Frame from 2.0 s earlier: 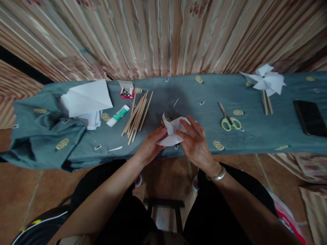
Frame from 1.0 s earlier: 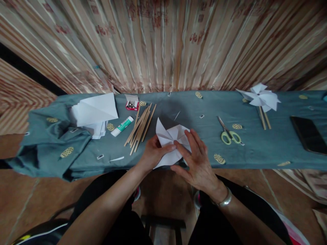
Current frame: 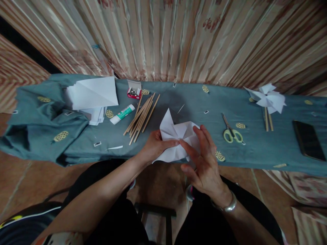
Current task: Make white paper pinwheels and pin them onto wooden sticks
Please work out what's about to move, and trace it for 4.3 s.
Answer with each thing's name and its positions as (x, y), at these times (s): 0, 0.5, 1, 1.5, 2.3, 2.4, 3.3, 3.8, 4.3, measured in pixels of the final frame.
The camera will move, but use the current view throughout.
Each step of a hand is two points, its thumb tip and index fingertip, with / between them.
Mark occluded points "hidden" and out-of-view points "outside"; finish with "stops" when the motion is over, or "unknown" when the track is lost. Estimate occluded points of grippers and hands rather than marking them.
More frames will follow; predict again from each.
white paper pinwheel: (178, 140) (181, 134) (185, 140) stops
right hand: (182, 166)/(180, 141) (199, 134)/(196, 132) (186, 143)/(187, 142) (184, 143)/(187, 144) (187, 144)/(187, 141) (185, 145)/(187, 142) (185, 144)/(188, 143) (185, 146)/(185, 145) (191, 141)/(188, 145)

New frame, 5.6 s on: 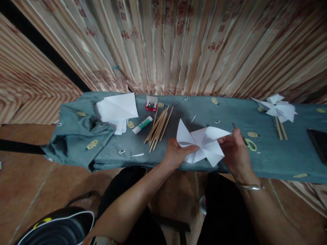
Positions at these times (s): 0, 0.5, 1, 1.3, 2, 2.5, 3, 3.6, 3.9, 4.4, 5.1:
white paper pinwheel: (201, 146) (181, 135) (116, 109) (103, 107) (107, 107) (133, 111) (183, 122) (194, 123) (195, 123) (196, 123) (198, 124)
metal thumbtack: hidden hidden hidden hidden hidden (179, 131) (210, 142) (215, 142) (217, 142) (219, 142) (220, 143)
left hand: (201, 148)/(196, 142) (181, 136)/(177, 133) (118, 111)/(112, 105) (105, 108)/(97, 101) (107, 108)/(102, 102) (134, 113)/(128, 105) (185, 124)/(178, 120) (196, 125)/(189, 121) (196, 125)/(191, 121) (198, 125)/(193, 120) (200, 127)/(195, 122)
right hand: (236, 127)/(223, 140) (193, 132)/(194, 133) (162, 112)/(158, 110) (151, 106)/(152, 106) (150, 104)/(149, 107) (182, 128)/(182, 132) (210, 144)/(211, 142) (217, 144)/(213, 141) (220, 143)/(213, 138) (221, 144)/(213, 138) (223, 144)/(215, 140)

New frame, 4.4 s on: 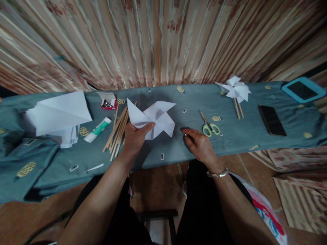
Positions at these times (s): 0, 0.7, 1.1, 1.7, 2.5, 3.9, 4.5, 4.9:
white paper pinwheel: (155, 121) (158, 122) (156, 120) (160, 123) (171, 131) (175, 137) stops
metal thumbtack: (185, 135) (186, 136) (186, 134) (181, 137) (177, 139) stops
left hand: (156, 124)/(152, 117) (160, 124)/(155, 119) (158, 122)/(152, 117) (162, 126)/(157, 121) (173, 134)/(170, 130) (179, 141)/(175, 136) stops
right hand: (187, 136)/(180, 131) (188, 136)/(182, 133) (189, 135)/(183, 132) (183, 138)/(182, 140) (180, 141)/(178, 143) (181, 143)/(180, 144) stops

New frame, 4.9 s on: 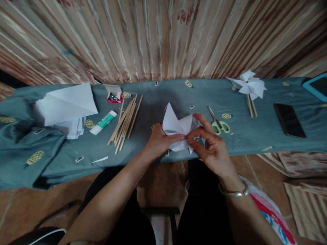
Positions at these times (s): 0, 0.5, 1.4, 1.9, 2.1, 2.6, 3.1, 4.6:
right hand: (188, 139)/(187, 141) (187, 139)/(187, 141) (185, 138)/(199, 116) (184, 135)/(194, 116) (183, 136)/(186, 129) (182, 140)/(185, 134) (184, 139)/(184, 135) (184, 139)/(185, 138)

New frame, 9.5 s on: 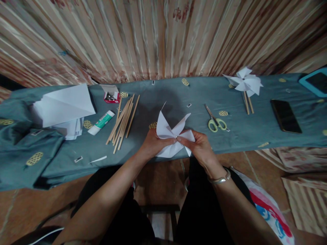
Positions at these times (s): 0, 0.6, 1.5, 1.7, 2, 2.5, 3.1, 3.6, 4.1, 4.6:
white paper pinwheel: (175, 137) (177, 137) (174, 139) (174, 142) (167, 143) (157, 138) (142, 132) (75, 111) (30, 110) (40, 108)
metal thumbtack: (176, 138) (178, 139) (175, 140) (174, 144) (167, 145) (157, 138) (142, 132) (75, 111) (30, 110) (40, 108)
left hand: (178, 141)/(173, 137) (178, 141)/(173, 138) (175, 142)/(171, 136) (174, 145)/(170, 139) (169, 145)/(165, 140) (157, 140)/(153, 135) (141, 133)/(138, 130) (75, 114)/(71, 107) (22, 109)/(18, 99) (37, 109)/(27, 100)
right hand: (175, 141)/(179, 140) (178, 141)/(180, 141) (179, 146)/(179, 143) (174, 148)/(177, 146) (167, 148)/(171, 147) (173, 137)/(170, 136) (173, 131)/(174, 128) (144, 134)/(144, 135) (133, 131)/(133, 130) (131, 117)/(135, 110)

